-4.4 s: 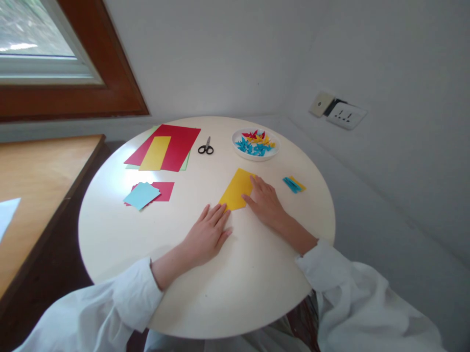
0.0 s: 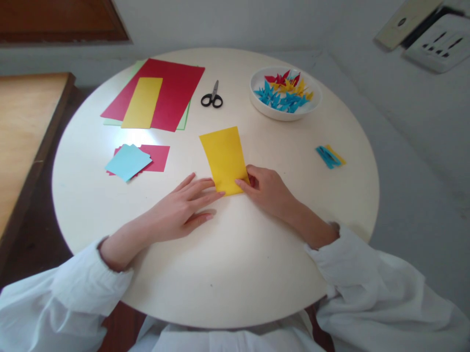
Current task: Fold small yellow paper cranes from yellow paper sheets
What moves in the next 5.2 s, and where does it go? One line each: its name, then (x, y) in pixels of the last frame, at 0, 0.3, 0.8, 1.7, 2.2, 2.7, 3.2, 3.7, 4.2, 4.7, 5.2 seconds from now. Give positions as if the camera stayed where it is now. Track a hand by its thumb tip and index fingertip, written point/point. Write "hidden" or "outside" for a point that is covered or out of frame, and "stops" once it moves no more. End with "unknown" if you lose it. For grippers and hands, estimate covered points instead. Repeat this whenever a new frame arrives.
left hand: (209, 213)/(225, 195) (211, 214)/(224, 194) (212, 215)/(226, 194) (213, 216)/(228, 193) (213, 216)/(230, 192) (213, 215)/(230, 193) (220, 213)/(232, 192) (221, 212)/(234, 192) (220, 211)/(232, 193) (221, 213)/(234, 192) (220, 199)/(229, 192)
right hand: (238, 181)/(244, 186) (238, 181)/(245, 186) (239, 180)/(241, 185) (239, 180)/(240, 182) (239, 180)/(239, 182) (238, 180)/(239, 181) (237, 180)/(239, 180) (238, 181)/(238, 180) (244, 184)/(237, 162) (243, 184)/(236, 162) (248, 184)/(243, 178)

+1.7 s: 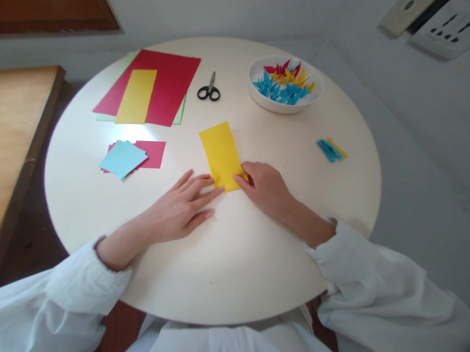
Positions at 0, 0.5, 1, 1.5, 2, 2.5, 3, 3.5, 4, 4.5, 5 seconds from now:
yellow paper strip with a folded corner: (221, 156) (220, 157) (222, 155) (220, 155) (221, 155) (224, 157) (224, 157) (219, 166) stops
left hand: (211, 213)/(226, 189) (212, 213)/(228, 189) (212, 213)/(228, 190) (218, 210)/(231, 188) (219, 209)/(232, 189) (218, 208)/(230, 189) (220, 210)/(232, 189) (218, 195)/(228, 189) (219, 195)/(236, 187) (218, 197)/(239, 186) (219, 195)/(232, 189)
right hand: (237, 176)/(238, 178) (237, 176)/(238, 178) (237, 176)/(237, 177) (236, 176)/(237, 176) (236, 176)/(237, 176) (242, 180)/(235, 157) (242, 180)/(234, 157) (247, 180)/(242, 174) (244, 188)/(244, 187) (244, 188)/(240, 193) (242, 189)/(239, 191)

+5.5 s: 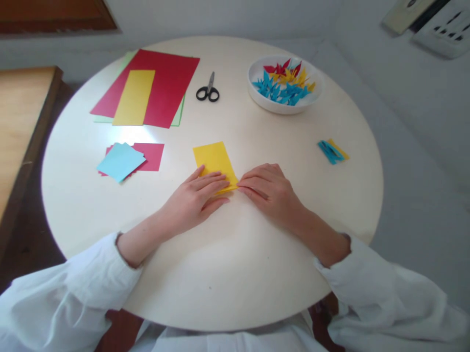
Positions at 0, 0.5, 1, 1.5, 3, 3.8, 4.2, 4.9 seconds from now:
yellow paper strip with a folded corner: (215, 166) (242, 142) hidden hidden hidden hidden hidden hidden
left hand: (227, 197)/(231, 187) (239, 104)/(250, 119) unknown
right hand: (239, 186)/(237, 190) (259, 104)/(260, 98) unknown

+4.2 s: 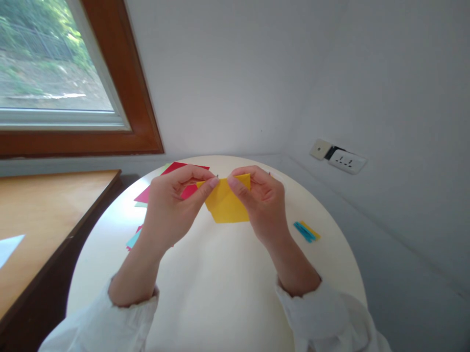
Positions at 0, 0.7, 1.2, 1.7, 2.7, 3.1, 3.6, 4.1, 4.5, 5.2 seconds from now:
yellow paper strip with a folded corner: (227, 199) (229, 202) (227, 203) (229, 208) (224, 210) (220, 208) (217, 209) (217, 211) (224, 206) (225, 206)
left hand: (215, 181)/(215, 183) (210, 180)/(211, 181) (215, 183)/(215, 188) (221, 187)/(217, 190) (219, 189)/(216, 195) (214, 191)/(217, 197) (214, 191)/(216, 196) (214, 192)/(214, 199) (205, 189)/(207, 192) (218, 191)/(215, 187)
right hand: (228, 179)/(229, 182) (231, 177)/(232, 180) (222, 184)/(223, 186) (222, 183)/(224, 188) (221, 186)/(224, 191) (219, 186)/(223, 193) (217, 186)/(223, 191) (217, 185)/(223, 191) (229, 177)/(235, 185) (227, 179)/(233, 186)

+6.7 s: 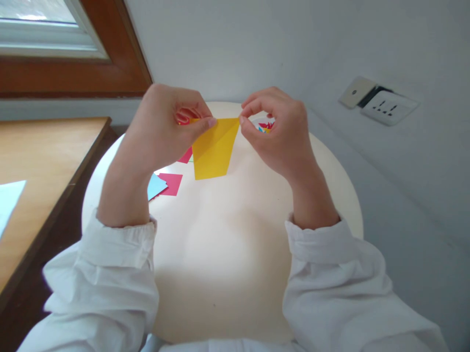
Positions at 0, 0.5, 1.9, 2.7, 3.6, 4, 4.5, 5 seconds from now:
yellow paper strip with a folded corner: (214, 146) (214, 150) (235, 144) (233, 152) (249, 200) (256, 215) stops
left hand: (215, 119)/(213, 130) (216, 122)/(217, 133) (210, 122)/(211, 118) (224, 125)/(241, 125) (227, 212)/(237, 213) (226, 231)/(238, 232) (224, 237)/(235, 227) (226, 241)/(233, 226)
right hand: (240, 118)/(247, 126) (229, 118)/(231, 127) (253, 120)/(250, 129) (252, 113)/(248, 132) (272, 192)/(264, 189) (278, 181)/(271, 177) (272, 195)/(265, 189) (273, 196)/(263, 193)

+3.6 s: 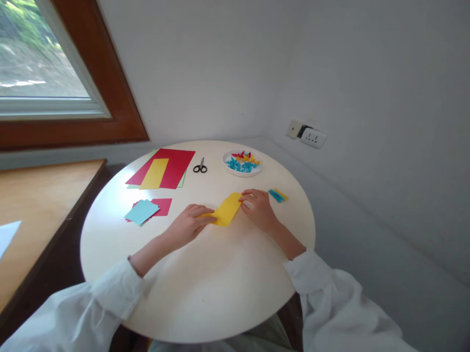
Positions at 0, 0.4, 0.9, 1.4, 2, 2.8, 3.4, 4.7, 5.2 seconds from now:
yellow paper strip with a folded corner: (226, 210) (234, 223) (233, 224) (233, 226) (233, 227) (234, 228) (233, 227) (227, 215) (224, 216)
left hand: (209, 221)/(217, 222) (210, 237)/(221, 238) (209, 244)/(218, 236) (211, 248)/(217, 235) (209, 252)/(216, 237) (210, 251)/(217, 235) (210, 251)/(217, 236) (213, 239)/(214, 223) (208, 235)/(211, 220)
right hand: (244, 203)/(238, 202) (247, 195)/(244, 192) (245, 206)/(240, 202) (247, 207)/(240, 206) (248, 210)/(241, 210) (249, 214)/(243, 214) (249, 212)/(244, 210) (229, 240)/(226, 219) (221, 236)/(220, 223)

